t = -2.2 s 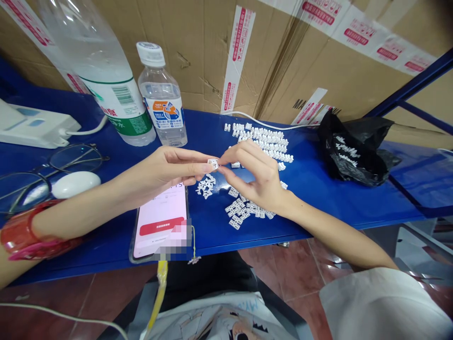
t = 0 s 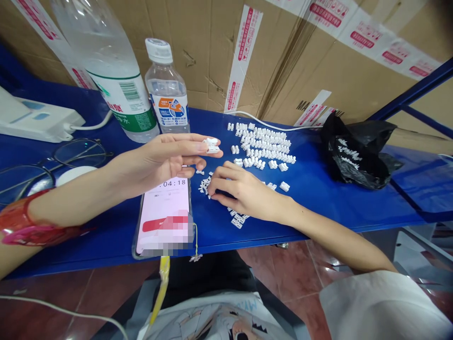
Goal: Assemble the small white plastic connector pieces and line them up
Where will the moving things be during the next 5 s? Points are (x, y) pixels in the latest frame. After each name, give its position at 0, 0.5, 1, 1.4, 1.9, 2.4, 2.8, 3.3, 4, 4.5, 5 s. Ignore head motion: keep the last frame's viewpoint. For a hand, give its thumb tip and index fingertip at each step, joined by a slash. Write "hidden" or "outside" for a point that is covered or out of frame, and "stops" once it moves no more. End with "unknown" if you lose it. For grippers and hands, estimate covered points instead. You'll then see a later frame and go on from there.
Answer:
white plastic connector block: (212, 144) (216, 149) (220, 159) (219, 159) (223, 171) (208, 135) (216, 151) (224, 162) (216, 169) (226, 160) (226, 161)
tiny white plastic lever: (210, 195) (219, 172) (224, 165) (224, 167) hidden hidden hidden hidden hidden hidden hidden
tiny white plastic lever: hidden hidden hidden hidden hidden (213, 190) (214, 189) (220, 169) hidden hidden hidden
left hand: (213, 146)/(219, 145) (216, 158)/(217, 149) (222, 167)/(229, 154) (221, 167)/(228, 154) (219, 176)/(228, 170) (208, 136)/(212, 139) (216, 158)/(219, 150) (222, 167)/(223, 172) (223, 177)/(221, 185) (219, 189)/(219, 182) (217, 174)/(215, 178)
right hand: (213, 193)/(211, 199) (223, 174)/(222, 178) (227, 169)/(231, 165) (228, 169)/(229, 166) (221, 183)/(219, 162) (218, 186)/(213, 189) (219, 187)/(216, 187) (222, 170)/(215, 162) (215, 177)/(206, 169) (218, 165)/(223, 158) (230, 188)/(234, 185)

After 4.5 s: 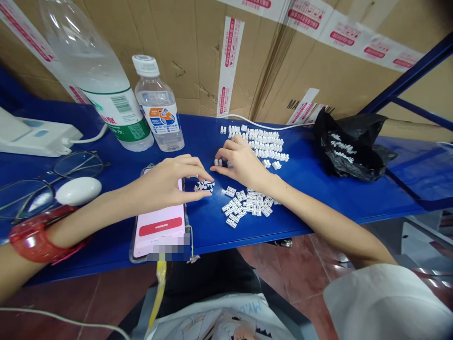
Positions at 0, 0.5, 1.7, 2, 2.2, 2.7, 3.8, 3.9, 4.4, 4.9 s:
white plastic connector block: (230, 192) (226, 185) (197, 149) (197, 149) (199, 151) (207, 167) (209, 185) (208, 187) (200, 151) (202, 159)
tiny white plastic lever: hidden hidden hidden (206, 187) (216, 161) (209, 163) hidden hidden hidden hidden
tiny white plastic lever: hidden hidden hidden hidden hidden hidden hidden hidden (209, 182) (215, 160)
left hand: (211, 191)/(213, 184) (209, 176)/(208, 181) (198, 146)/(202, 148) (199, 147)/(204, 149) (200, 150)/(205, 152) (208, 166)/(214, 169) (212, 188)/(214, 195) (212, 188)/(214, 195) (199, 150)/(205, 151) (205, 160)/(209, 161)
right hand: (211, 168)/(216, 161) (223, 189)/(228, 186) (212, 187)/(207, 189) (212, 185)/(209, 191) (222, 163)/(220, 171) (218, 167)/(212, 172) (210, 194)/(209, 194) (208, 194)/(209, 196) (213, 182)/(212, 182) (220, 162)/(220, 167)

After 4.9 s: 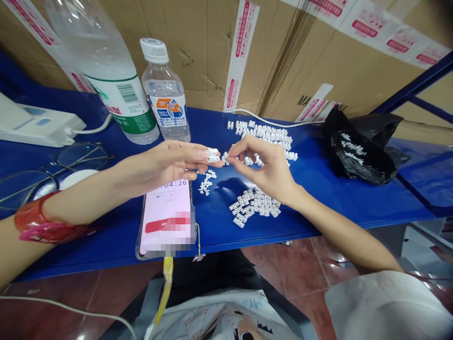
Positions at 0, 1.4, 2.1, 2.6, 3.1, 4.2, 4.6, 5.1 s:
white plastic connector block: (213, 155) (220, 159) (222, 163) (230, 140) (228, 144) (227, 148) stops
white plastic connector block: hidden hidden hidden hidden hidden (235, 170) (204, 141) (203, 139)
left hand: (215, 156)/(219, 157) (219, 158)/(224, 163) (220, 166)/(223, 167) (220, 161)/(222, 164) (219, 163)/(220, 169) (219, 162)/(221, 167) (208, 138)/(211, 142) (207, 137)/(210, 133)
right hand: (230, 159)/(230, 164) (220, 164)/(217, 160) (225, 167)/(213, 162) (229, 143)/(228, 139) (226, 144)/(222, 146) (235, 177)/(234, 173) (208, 150)/(212, 144) (207, 186)/(203, 185)

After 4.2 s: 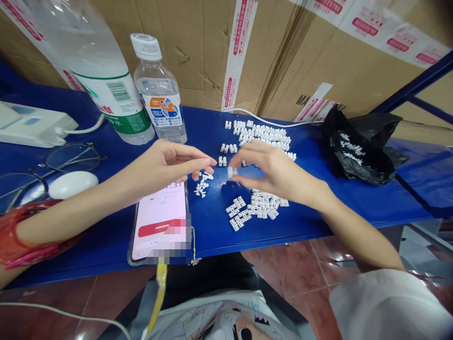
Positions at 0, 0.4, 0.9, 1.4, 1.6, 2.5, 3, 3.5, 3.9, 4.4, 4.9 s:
white plastic connector block: (232, 172) (198, 142) (198, 140) (204, 146) (207, 154) (211, 162) (196, 130) (202, 144) (204, 150) (211, 164) (211, 163)
tiny white plastic lever: hidden hidden (199, 189) (213, 167) (224, 142) (212, 156) hidden hidden hidden hidden hidden
tiny white plastic lever: hidden hidden hidden hidden hidden hidden (208, 187) (207, 185) (219, 158) (214, 160) (213, 158)
left hand: (215, 163)/(218, 168) (203, 140)/(207, 143) (202, 138)/(206, 134) (208, 148)/(213, 144) (213, 158)/(217, 150) (214, 163)/(216, 160) (203, 138)/(204, 137) (209, 148)/(209, 147) (210, 153)/(210, 150) (216, 170)/(217, 165) (216, 168)/(217, 165)
right hand: (232, 179)/(231, 174) (203, 152)/(208, 146) (203, 188)/(200, 187) (217, 170)/(221, 176) (228, 149)/(228, 148) (218, 165)/(205, 160) (209, 181)/(212, 171) (213, 183)/(211, 187) (224, 161)/(221, 163) (226, 161)/(217, 166) (226, 162)/(219, 169)

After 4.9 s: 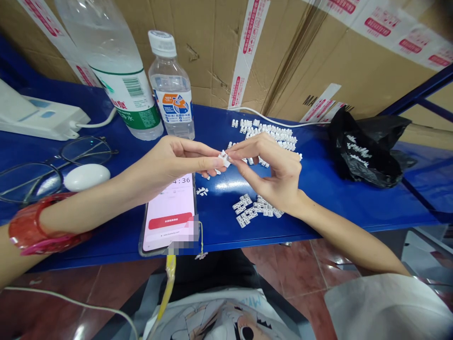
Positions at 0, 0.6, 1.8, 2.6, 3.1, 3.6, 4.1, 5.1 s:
white plastic connector block: (224, 159) (226, 160) (226, 159) (216, 136) (224, 134) stops
white plastic connector block: hidden hidden hidden hidden hidden (240, 178) (226, 149) (205, 127)
left hand: (226, 164)/(226, 162) (228, 165)/(227, 162) (224, 168)/(226, 159) (206, 132)/(209, 135) (201, 113)/(212, 129) (210, 129)/(216, 134) (220, 140)/(222, 150) (210, 129)/(213, 128)
right hand: (237, 159)/(230, 165) (225, 167)/(218, 155) (225, 174)/(210, 159) (214, 140)/(210, 137) (246, 228)/(229, 206) (237, 190)/(233, 181) (221, 163)/(219, 152) (210, 191)/(207, 191)

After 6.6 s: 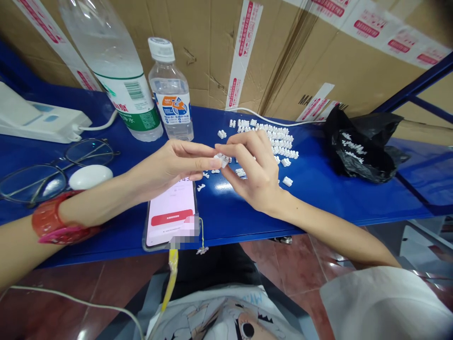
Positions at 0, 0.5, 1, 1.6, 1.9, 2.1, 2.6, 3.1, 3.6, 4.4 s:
white plastic connector block: (222, 160) (190, 107) (205, 132) (213, 151) (216, 154) (219, 157) (220, 156) (220, 170) (235, 131) hidden
white plastic connector block: (241, 173) (241, 173) (241, 173) (241, 173) (241, 173) (241, 173) (241, 173) (241, 173) (241, 173) (214, 155)
tiny white plastic lever: (201, 187) (201, 187) (203, 187) (217, 154) hidden hidden hidden hidden hidden hidden
left hand: (224, 164)/(224, 158) (198, 119)/(202, 118) (209, 142)/(210, 133) (218, 157)/(218, 151) (217, 159)/(222, 151) (221, 161)/(228, 153) (221, 162)/(229, 155) (219, 171)/(223, 171) (209, 138)/(211, 143) (220, 166)/(218, 164)
right hand: (221, 157)/(212, 153) (216, 164)/(209, 158) (209, 184)/(208, 188) (216, 156)/(221, 156) (212, 161)/(225, 156) (214, 163)/(218, 159) (213, 161)/(218, 165) (224, 171)/(221, 167) (233, 137)/(234, 136) (216, 163)/(213, 155)

